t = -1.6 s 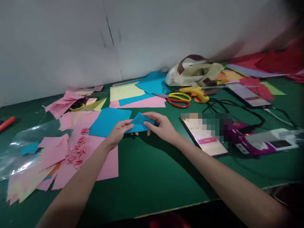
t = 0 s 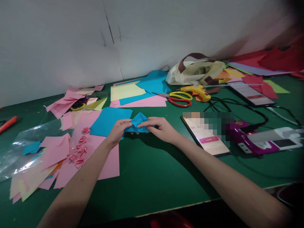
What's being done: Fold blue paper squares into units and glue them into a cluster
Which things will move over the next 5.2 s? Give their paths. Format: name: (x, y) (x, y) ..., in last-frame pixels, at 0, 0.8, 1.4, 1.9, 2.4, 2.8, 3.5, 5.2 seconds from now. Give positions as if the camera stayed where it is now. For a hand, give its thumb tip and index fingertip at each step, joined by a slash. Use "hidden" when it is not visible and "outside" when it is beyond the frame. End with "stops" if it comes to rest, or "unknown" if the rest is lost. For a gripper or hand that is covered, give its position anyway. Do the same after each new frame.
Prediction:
folded blue paper unit: (139, 124) (140, 122) (140, 122) (140, 122) (141, 120) (142, 123) (141, 125) (133, 120)
left hand: (134, 122)/(139, 126) (139, 123)/(140, 126) (138, 121)/(141, 124) (139, 122)/(141, 126) (139, 120)/(134, 129) (143, 127)/(140, 129) (140, 123)/(137, 134) (131, 118)/(131, 116)
right hand: (147, 126)/(138, 127) (145, 123)/(144, 107) (145, 121)/(142, 113) (145, 119)/(148, 127) (146, 118)/(148, 125) (144, 123)/(150, 129) (143, 123)/(148, 131) unknown

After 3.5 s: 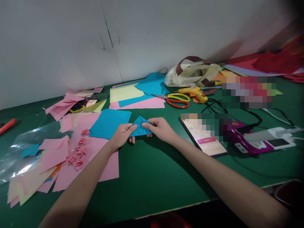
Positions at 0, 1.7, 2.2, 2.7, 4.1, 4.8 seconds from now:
folded blue paper unit: (140, 127) (132, 121) (131, 120) stops
yellow hot glue gun: (195, 93) hidden (186, 70) (150, 111) (150, 114) (153, 112)
left hand: (139, 125)/(136, 135) (130, 120)/(130, 118) (126, 115)/(128, 112) (124, 114)/(126, 111) stops

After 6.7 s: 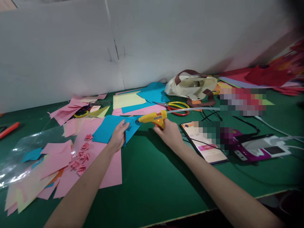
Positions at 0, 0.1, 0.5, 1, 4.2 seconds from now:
right hand: (156, 126)/(159, 127) (156, 127)/(159, 128) (157, 126)/(160, 127) (156, 127)/(160, 127) (150, 125)/(162, 119)

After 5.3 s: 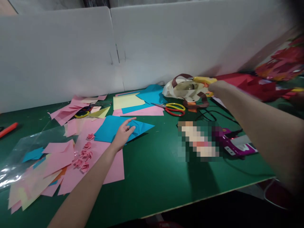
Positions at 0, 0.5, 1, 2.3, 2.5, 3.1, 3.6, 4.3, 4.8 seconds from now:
left hand: (137, 126)/(137, 118) (137, 126)/(137, 118) (139, 128)/(139, 120) (144, 134)/(138, 118) (143, 134)/(138, 118) (144, 134)/(141, 122) (144, 136)/(140, 122) (145, 136)/(143, 126) (144, 133)/(143, 126)

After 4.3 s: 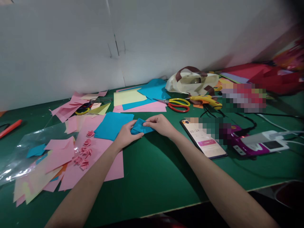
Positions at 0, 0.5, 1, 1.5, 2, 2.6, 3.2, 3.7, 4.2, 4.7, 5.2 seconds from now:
folded blue paper unit: (141, 127) (142, 127) (141, 126) (142, 125) (143, 106) stops
blue paper square: (112, 125) (112, 125) (112, 125) (112, 125) (112, 125) (116, 127) (132, 126) (143, 148) (146, 150) (145, 147) (150, 152)
left hand: (145, 134)/(143, 123) (145, 130)/(144, 123) (139, 123)/(139, 113) (139, 123)/(135, 111) (137, 122)/(138, 121) (124, 135)/(117, 119) (135, 132)/(129, 126) (148, 169)/(143, 149) (145, 169)/(143, 149) (148, 162)/(149, 150) (166, 178)/(158, 154)
right hand: (143, 124)/(144, 127) (142, 125)/(143, 127) (143, 122)/(141, 119) (146, 119)/(151, 124) (150, 114)/(154, 102) (153, 116)/(146, 114) (150, 122)/(141, 115) (161, 143)/(151, 129) (164, 158)/(161, 159) (154, 141)/(159, 144) (160, 144)/(164, 149)

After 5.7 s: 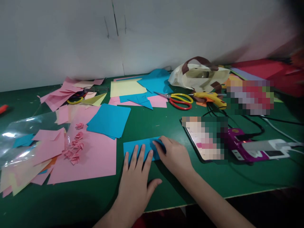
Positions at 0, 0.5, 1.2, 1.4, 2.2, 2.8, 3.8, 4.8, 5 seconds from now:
left hand: (159, 176)/(153, 151) (159, 176)/(153, 152) (162, 178)/(153, 151) (163, 179)/(153, 151) (165, 193)/(160, 158) (157, 186)/(149, 160) (132, 184)/(131, 168) (127, 162)/(134, 160) (135, 168)/(141, 166)
right hand: (156, 142)/(159, 147) (156, 141)/(155, 137) (155, 141)/(156, 136) (152, 145)/(156, 133) (155, 149)/(155, 133) (152, 153)/(156, 132) (164, 154)/(165, 128) (163, 144)/(153, 136) (157, 163)/(150, 163)

